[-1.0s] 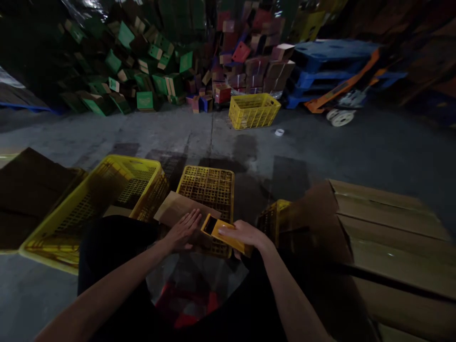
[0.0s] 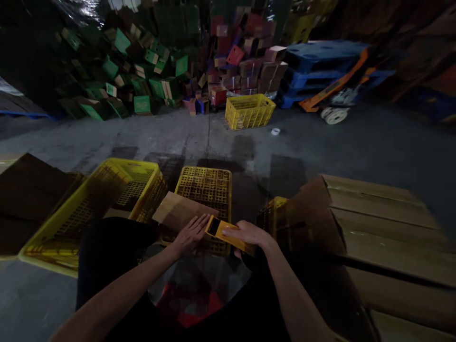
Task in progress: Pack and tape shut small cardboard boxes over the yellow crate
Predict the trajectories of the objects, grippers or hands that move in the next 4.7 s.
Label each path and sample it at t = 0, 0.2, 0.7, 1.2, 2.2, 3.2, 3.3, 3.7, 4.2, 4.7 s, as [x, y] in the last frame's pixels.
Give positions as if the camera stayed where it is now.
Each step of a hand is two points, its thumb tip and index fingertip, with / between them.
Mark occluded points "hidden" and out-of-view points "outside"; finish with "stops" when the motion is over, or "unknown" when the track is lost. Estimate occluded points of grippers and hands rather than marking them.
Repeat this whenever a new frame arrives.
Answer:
yellow tape dispenser: [229, 235] [229, 233] [237, 239] [246, 243] [232, 236] [201, 226] [200, 226] [216, 232] [224, 236] [227, 242]
small brown cardboard box: [184, 218] [184, 217] [185, 218] [185, 218] [189, 218] [165, 239] [165, 240] [170, 232] [178, 223] [178, 222]
left hand: [204, 247]/[211, 220] [204, 247]/[212, 220] [204, 251]/[216, 225] [213, 257]/[218, 224] [165, 202]/[164, 210] [165, 228]/[173, 199] [172, 236]/[171, 200] [176, 240]/[173, 199] [187, 250]/[193, 212] [183, 254]/[192, 214]
right hand: [223, 230]/[233, 240] [224, 231]/[235, 242] [231, 235]/[239, 246] [242, 241]/[249, 253] [227, 230]/[236, 240] [187, 215]/[199, 225] [187, 215]/[198, 225] [202, 220]/[216, 229] [209, 225]/[225, 235] [218, 236]/[227, 247]

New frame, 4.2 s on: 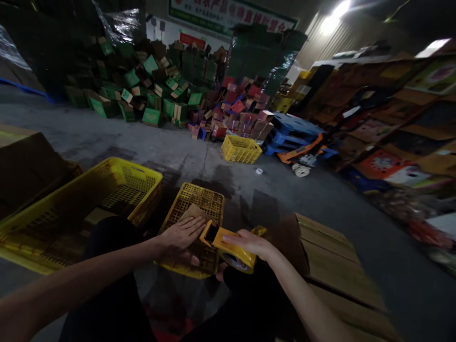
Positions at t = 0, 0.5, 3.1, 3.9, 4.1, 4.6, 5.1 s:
yellow tape dispenser: [231, 246] [233, 251] hidden [197, 230] [197, 231] [204, 238] [205, 238]
small brown cardboard box: [190, 231] [191, 230] [191, 235] [186, 248] [187, 247] [189, 244] [191, 244]
left hand: [195, 256]/[205, 223] [191, 260]/[204, 225] [181, 214]/[187, 225] [179, 228]/[181, 215] [180, 243]/[183, 219] [180, 246]/[182, 220] [181, 248]/[188, 224]
right hand: [222, 236]/[230, 246] [229, 245]/[230, 257] unknown

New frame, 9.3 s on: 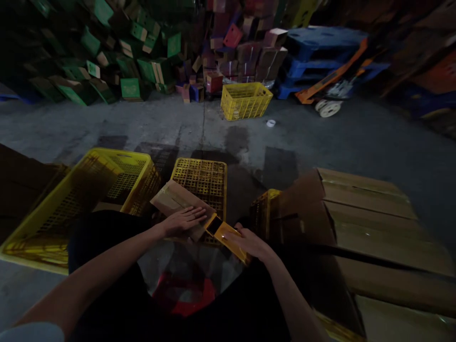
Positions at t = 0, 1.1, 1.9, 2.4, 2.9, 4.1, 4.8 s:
yellow tape dispenser: [227, 237] hidden [225, 239] [220, 235] [196, 227] hidden [220, 255]
small brown cardboard box: [182, 209] [183, 209] [188, 219] [192, 226] [167, 236] [163, 226] [174, 220]
left hand: [194, 238]/[206, 216] [191, 238]/[203, 228] unknown

